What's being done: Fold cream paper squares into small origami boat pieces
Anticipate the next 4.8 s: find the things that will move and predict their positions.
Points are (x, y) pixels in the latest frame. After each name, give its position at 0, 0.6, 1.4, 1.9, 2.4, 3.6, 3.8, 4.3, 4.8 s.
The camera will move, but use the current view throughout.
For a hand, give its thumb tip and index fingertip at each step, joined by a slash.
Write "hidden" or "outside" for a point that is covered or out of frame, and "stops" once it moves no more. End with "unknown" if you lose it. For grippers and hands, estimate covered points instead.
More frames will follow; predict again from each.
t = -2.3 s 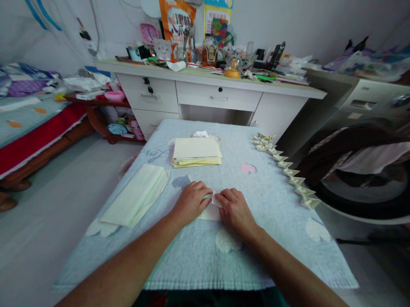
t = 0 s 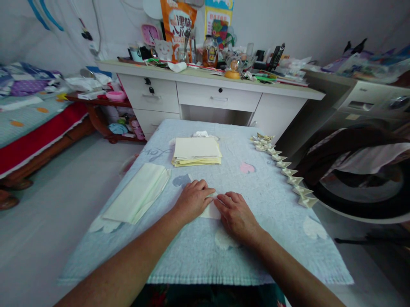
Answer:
left hand: (211, 199)/(216, 193) (210, 199)/(216, 192) (208, 209)/(210, 195) (204, 201)/(209, 202) (204, 202)/(209, 203) (210, 201)/(212, 202) (210, 201)/(212, 202) (212, 203)/(212, 204) (210, 205)/(213, 204)
right hand: (222, 213)/(213, 204) (233, 217)/(229, 220) (217, 203)/(211, 201) stops

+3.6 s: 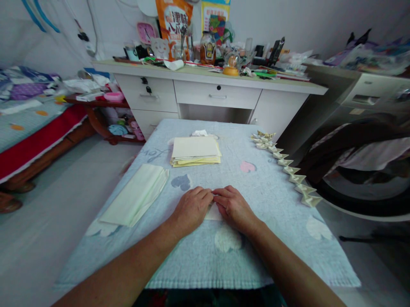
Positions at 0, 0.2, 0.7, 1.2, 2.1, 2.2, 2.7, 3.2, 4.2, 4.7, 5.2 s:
left hand: (210, 201)/(211, 202) (209, 201)/(212, 202) (212, 203)/(212, 204) (210, 206)/(212, 204) (184, 221)/(194, 219) (187, 216)/(196, 213) (207, 215)/(211, 211) (208, 216)/(215, 210) (206, 218)/(212, 210) (207, 219)/(211, 207) (203, 208)/(211, 205)
right hand: (218, 203)/(211, 204) (217, 203)/(211, 203) (217, 203)/(212, 203) (217, 202)/(211, 201) (216, 204)/(206, 196) (216, 204)/(206, 197) (215, 204)/(205, 196) (216, 205)/(208, 193) (220, 206)/(214, 195) (219, 217)/(213, 204) (222, 213)/(213, 208)

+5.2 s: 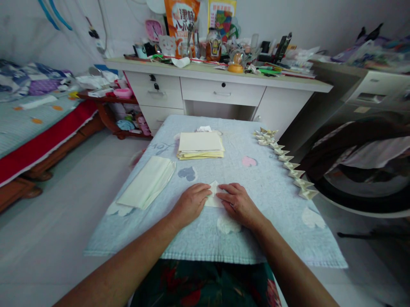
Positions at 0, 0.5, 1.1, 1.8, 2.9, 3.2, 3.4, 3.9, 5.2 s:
left hand: (207, 197)/(214, 194) (209, 196)/(214, 195) (210, 197)/(215, 195) (210, 198)/(217, 194) (211, 197)/(216, 193) (212, 196)/(217, 191) (210, 196)/(219, 188) (209, 196)/(218, 189) (208, 196)/(217, 176)

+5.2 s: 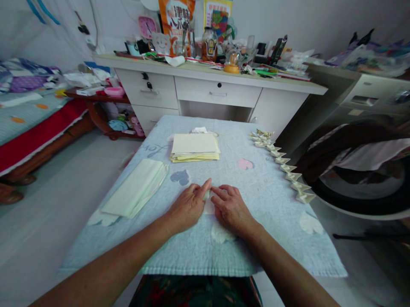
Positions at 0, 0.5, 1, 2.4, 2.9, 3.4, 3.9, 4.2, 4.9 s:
left hand: (202, 201)/(212, 180) (201, 201)/(212, 185) (202, 204)/(213, 197) (206, 208)/(207, 207) (202, 206)/(209, 204) (204, 205)/(206, 207) (200, 199)/(197, 203) (200, 198)/(195, 202) (198, 199)/(201, 198)
right hand: (217, 208)/(211, 203) (226, 218)/(221, 211) (234, 215)/(233, 215) (219, 204)/(217, 205) (218, 207)/(214, 203) (216, 203)/(213, 205) (219, 198)/(221, 202) (221, 197)/(224, 201) (222, 198)/(218, 198)

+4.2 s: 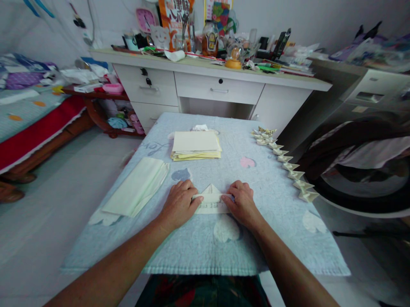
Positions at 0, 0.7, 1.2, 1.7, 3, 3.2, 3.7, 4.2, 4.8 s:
cream paper sheet with printed characters: (211, 200) (211, 201) (210, 200) (210, 200) (210, 201) (211, 200) (209, 189) (215, 179) (220, 180)
left hand: (202, 197)/(197, 201) (200, 198)/(203, 197) (205, 199)/(203, 200) (198, 200)/(198, 199) (198, 186)/(199, 193) (205, 197)/(203, 189) (205, 189)/(204, 186) (218, 187)/(220, 178) (215, 183)/(214, 174)
right hand: (223, 195)/(226, 199) (225, 197)/(221, 197) (211, 198)/(218, 198) (217, 199)/(225, 191) (223, 201)/(225, 194) (223, 201)/(225, 194) (227, 191)/(230, 180) (221, 194)/(220, 186) (236, 184)/(231, 183)

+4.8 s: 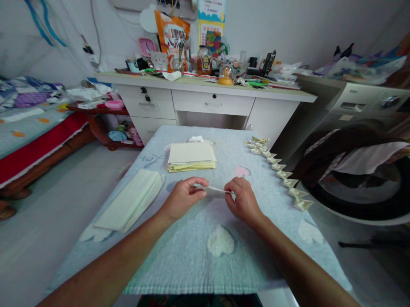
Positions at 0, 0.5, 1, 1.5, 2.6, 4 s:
cream paper sheet with printed characters: (213, 190) (209, 205) (211, 202) (211, 201) (210, 200) (205, 199)
left hand: (208, 194)/(207, 184) (193, 215)/(201, 213) (203, 213)/(203, 217) (203, 208)/(204, 212) (200, 202)/(197, 207) (196, 203)/(194, 207)
right hand: (229, 194)/(225, 193) (226, 206)/(222, 207) (227, 206)/(223, 207) (226, 203)/(226, 204) (225, 198)/(227, 202) (216, 199)/(218, 197)

